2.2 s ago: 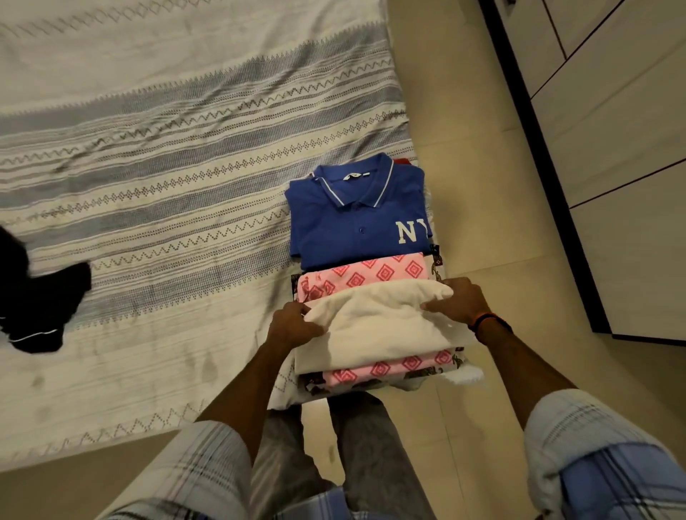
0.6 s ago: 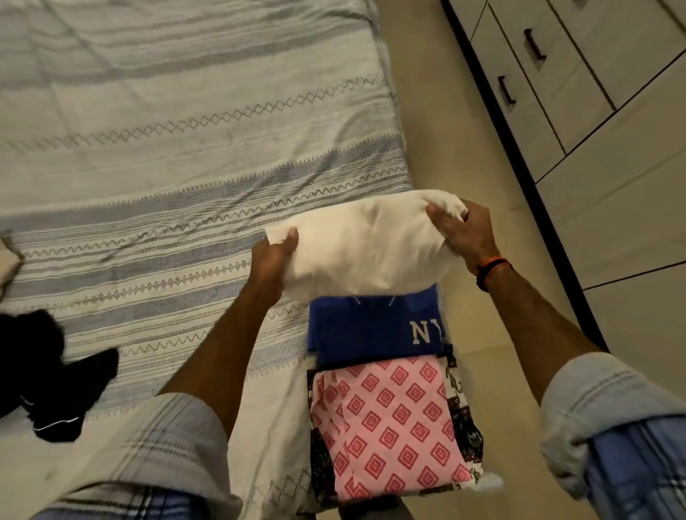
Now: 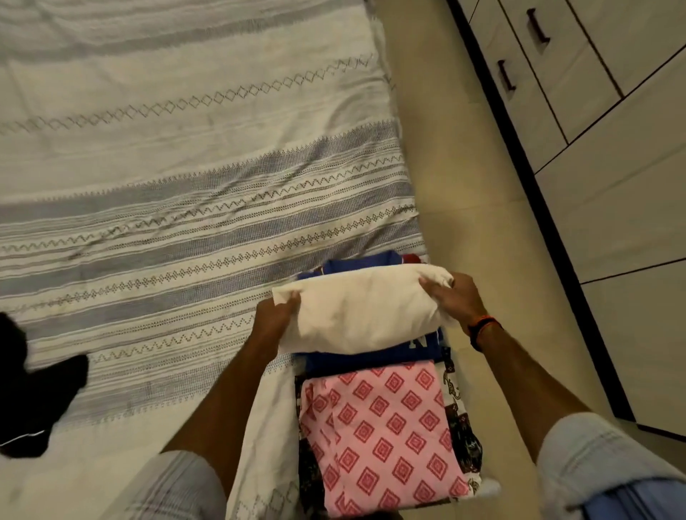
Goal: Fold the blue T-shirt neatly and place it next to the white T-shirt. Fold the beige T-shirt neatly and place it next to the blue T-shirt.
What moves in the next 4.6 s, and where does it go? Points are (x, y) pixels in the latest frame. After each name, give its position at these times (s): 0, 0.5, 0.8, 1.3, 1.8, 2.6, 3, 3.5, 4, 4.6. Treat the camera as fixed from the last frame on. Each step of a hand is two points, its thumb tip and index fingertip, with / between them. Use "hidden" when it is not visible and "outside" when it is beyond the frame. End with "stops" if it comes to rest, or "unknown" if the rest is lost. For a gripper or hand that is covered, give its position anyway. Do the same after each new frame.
beige T-shirt: outside outside outside outside outside outside outside outside (28, 316) (24, 316)
left hand: (297, 290)/(293, 300) (343, 314)/(314, 285) (357, 325)/(326, 298) (359, 329)/(327, 296) (331, 353)/(300, 325) outside outside outside outside outside
right hand: (419, 279)/(427, 284) (374, 304)/(391, 278) (368, 319)/(388, 284) (365, 317)/(386, 281) (365, 335)/(381, 299) outside/(54, 504) outside outside outside outside

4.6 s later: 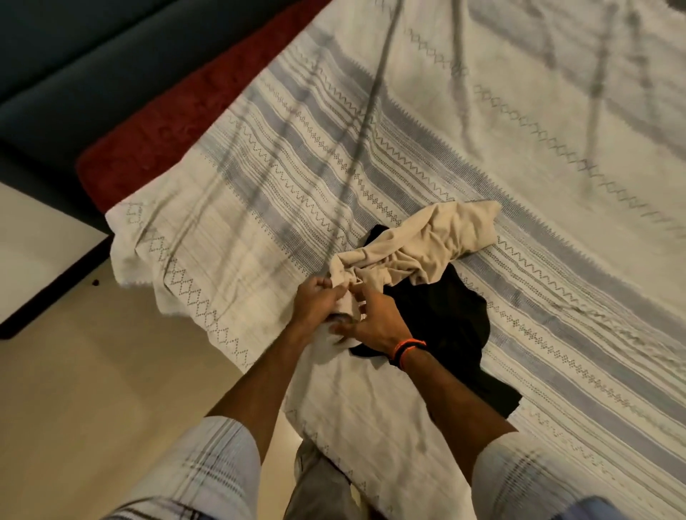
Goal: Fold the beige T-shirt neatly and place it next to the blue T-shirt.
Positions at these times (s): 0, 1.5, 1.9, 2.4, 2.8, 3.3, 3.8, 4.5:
beige T-shirt: (413, 249) (597, 316) (629, 380) outside outside outside outside outside

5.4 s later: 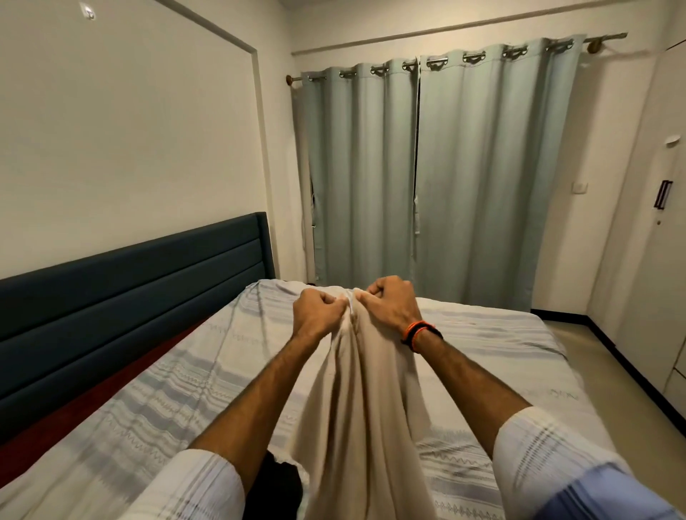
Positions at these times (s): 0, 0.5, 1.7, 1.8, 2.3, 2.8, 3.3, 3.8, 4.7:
beige T-shirt: (362, 413) (367, 419) (352, 411) (350, 413) (326, 417) (318, 423) (318, 426) (309, 426) (299, 425)
left hand: (342, 298)/(337, 319) (341, 307)/(352, 311) (352, 301)/(344, 303) (348, 299)/(342, 298) (345, 306)/(344, 297) (333, 304)/(334, 294) (328, 303)/(330, 294) (323, 299)/(324, 294) (311, 290)/(308, 283)
right hand: (359, 292)/(366, 304) (349, 301)/(348, 308) (348, 308)/(354, 296) (350, 312)/(359, 300) (358, 333)/(355, 330) (334, 365)/(339, 369) (342, 341)/(337, 343) (325, 399)/(335, 395) (327, 394)/(341, 390)

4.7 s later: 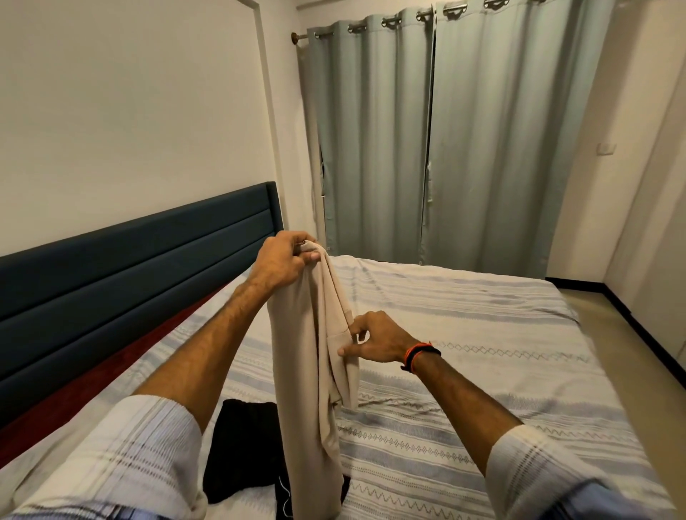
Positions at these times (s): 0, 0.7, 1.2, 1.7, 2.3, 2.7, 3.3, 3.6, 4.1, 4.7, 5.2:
beige T-shirt: (311, 377) (311, 376) (309, 375) (310, 373) (306, 374) (307, 371) (309, 376) (305, 382) (302, 388) (309, 375) (333, 366)
left hand: (320, 250)/(317, 244) (314, 248)/(309, 242) (316, 241)/(310, 235) (312, 235)/(307, 231) (308, 236)/(303, 232) (312, 232)/(307, 229) (311, 235)/(306, 230) (305, 242)/(303, 237) (284, 257)/(281, 253) (288, 258)/(287, 253) (325, 242)/(325, 238)
right hand: (337, 351)/(351, 347) (364, 390)/(365, 360) (352, 375)/(361, 369) (351, 367)/(355, 362) (358, 403)/(377, 392) (338, 366)/(350, 366) (343, 354)/(356, 346) (354, 348)/(358, 347) (387, 333)/(393, 325) (403, 311)/(379, 310) (449, 312)/(417, 299)

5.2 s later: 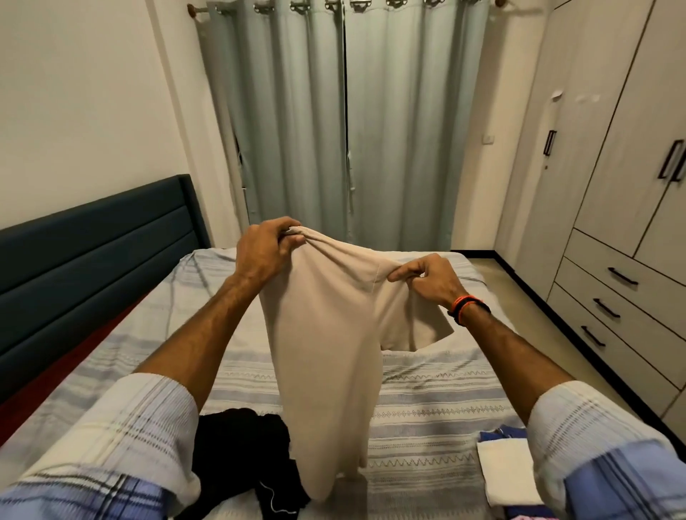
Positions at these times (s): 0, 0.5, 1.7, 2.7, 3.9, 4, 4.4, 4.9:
beige T-shirt: (327, 348) (370, 360) (371, 263) (388, 484) (380, 506) (380, 508) (377, 514) (376, 506)
left hand: (306, 232)/(303, 228) (354, 239)/(349, 234) (353, 183)/(353, 182) outside outside outside outside outside
right hand: (421, 283)/(392, 276) (481, 294)/(451, 290) (441, 226)/(427, 217) outside outside outside outside outside

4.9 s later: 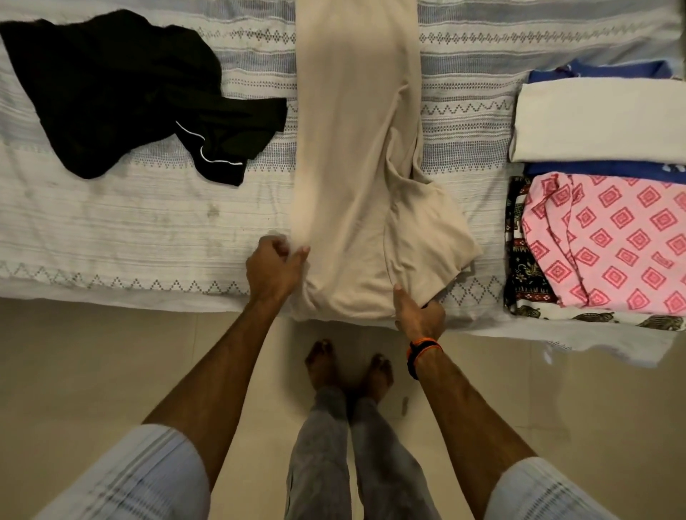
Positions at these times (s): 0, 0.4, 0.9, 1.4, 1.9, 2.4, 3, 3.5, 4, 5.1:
beige T-shirt: (357, 155) (355, 156) (359, 148) (366, 148) (384, 151) (370, 153) (371, 160) (378, 161) (368, 164) (374, 163)
left hand: (308, 244)/(286, 243) (304, 259)/(276, 242) (351, 262)/(338, 251) (435, 252)/(422, 239) (450, 211)/(444, 226) (410, 226)/(420, 229) (421, 218)/(421, 226) (514, 264)/(481, 213) (451, 190)/(444, 188) (468, 226)/(463, 214)
right hand: (396, 283)/(409, 292) (399, 291)/(430, 298) (422, 274)/(430, 260) (450, 232)/(469, 219) (439, 253)/(441, 226) (447, 221)/(454, 196) (447, 217)/(445, 220) (479, 210)/(466, 232) (464, 220)/(476, 225) (479, 218)/(488, 208)

